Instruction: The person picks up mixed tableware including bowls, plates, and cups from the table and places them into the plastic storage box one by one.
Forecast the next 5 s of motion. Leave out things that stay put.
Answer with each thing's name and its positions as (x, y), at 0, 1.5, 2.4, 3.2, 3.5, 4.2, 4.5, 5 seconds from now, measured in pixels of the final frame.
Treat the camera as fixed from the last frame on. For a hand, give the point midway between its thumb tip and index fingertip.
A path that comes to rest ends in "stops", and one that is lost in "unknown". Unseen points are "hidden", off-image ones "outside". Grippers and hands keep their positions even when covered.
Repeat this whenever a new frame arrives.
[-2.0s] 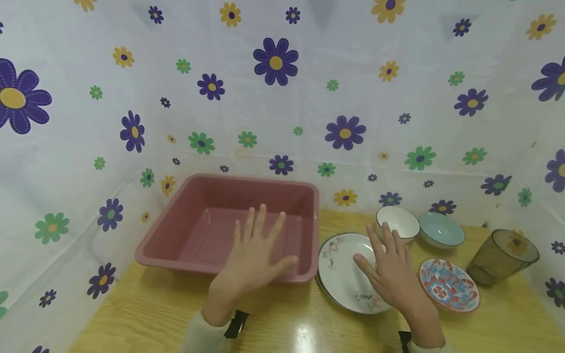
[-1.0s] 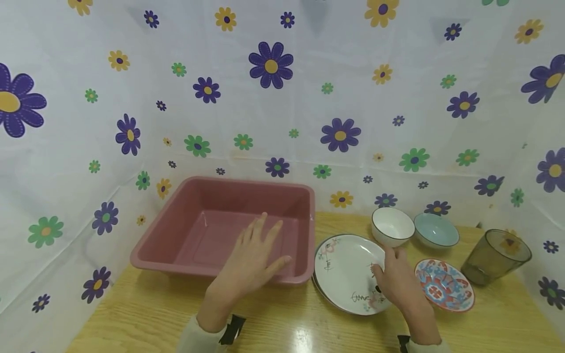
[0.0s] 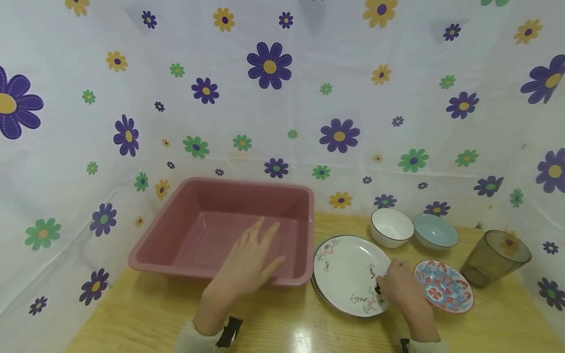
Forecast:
white plate with floral pattern: (353, 276) (355, 273) (359, 269) (365, 265) (369, 264) (382, 261) (386, 258) (388, 242)
right hand: (371, 266) (375, 267) (379, 252) (384, 247) (387, 246) (399, 244) (404, 242) (409, 240)

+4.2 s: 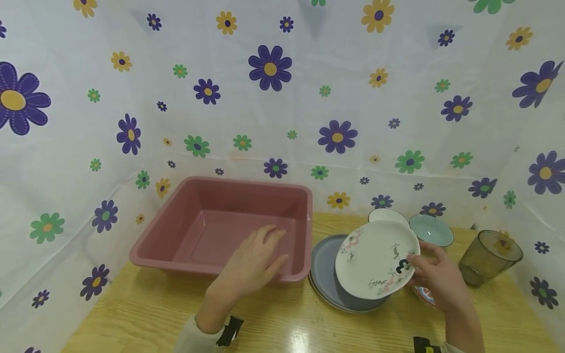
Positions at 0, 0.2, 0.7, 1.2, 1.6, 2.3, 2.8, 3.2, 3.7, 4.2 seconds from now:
white plate with floral pattern: (378, 259) (382, 255) (384, 240) (370, 246) (361, 255) (351, 262) (339, 273) (333, 281) (333, 290) (330, 290)
left hand: (277, 239) (277, 239) (278, 239) (287, 239) (292, 237) (295, 233) (292, 232) (290, 235) (292, 244) (288, 247)
right hand: (395, 242) (400, 240) (404, 238) (395, 238) (390, 239) (380, 243) (366, 245) (361, 250) (358, 256) (355, 255)

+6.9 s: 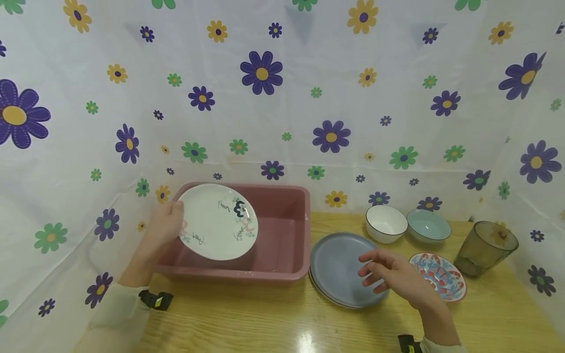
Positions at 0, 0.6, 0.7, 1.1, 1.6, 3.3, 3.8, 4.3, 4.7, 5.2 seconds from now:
white plate with floral pattern: (216, 222) (214, 228) (215, 229) (218, 231) (218, 234) (214, 239) (216, 241) stops
left hand: (183, 197) (184, 211) (185, 212) (187, 213) (186, 214) (184, 236) unknown

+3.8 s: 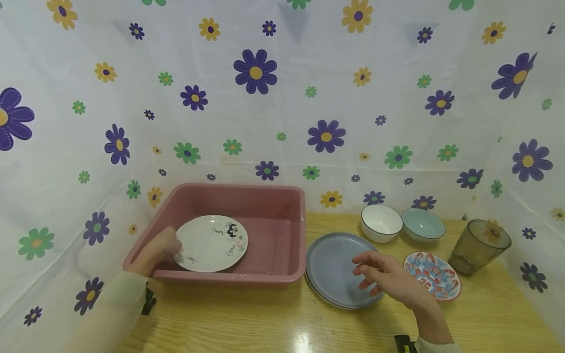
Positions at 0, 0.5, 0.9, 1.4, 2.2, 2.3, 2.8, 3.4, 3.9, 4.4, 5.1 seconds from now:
right hand: (343, 258) (342, 258) (343, 257) (345, 257) (344, 258) (344, 258) (344, 258) (344, 260) (348, 261) (359, 258) (364, 258)

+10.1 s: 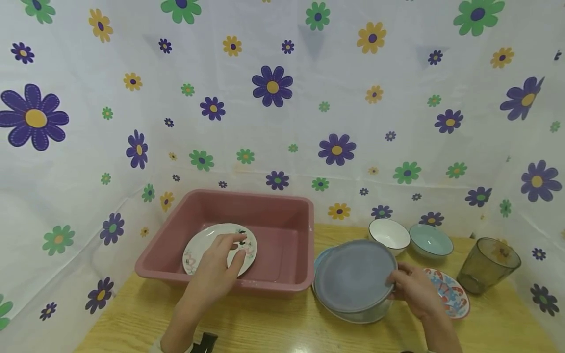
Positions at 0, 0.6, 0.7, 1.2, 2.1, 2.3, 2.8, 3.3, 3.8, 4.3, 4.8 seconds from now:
blue-gray plate: (357, 277) (366, 270) (369, 268) (377, 258) (363, 241) (358, 240) (344, 251) (338, 262) (337, 269) (334, 273) (331, 271)
left hand: (239, 239) (239, 240) (240, 240) (243, 241) (259, 243) (261, 236) (263, 226) (270, 233) (280, 242) stops
right hand: (373, 265) (385, 257) (390, 253) (400, 247) (390, 237) (384, 234) (374, 234) (369, 239) (366, 242) (363, 244) (359, 242)

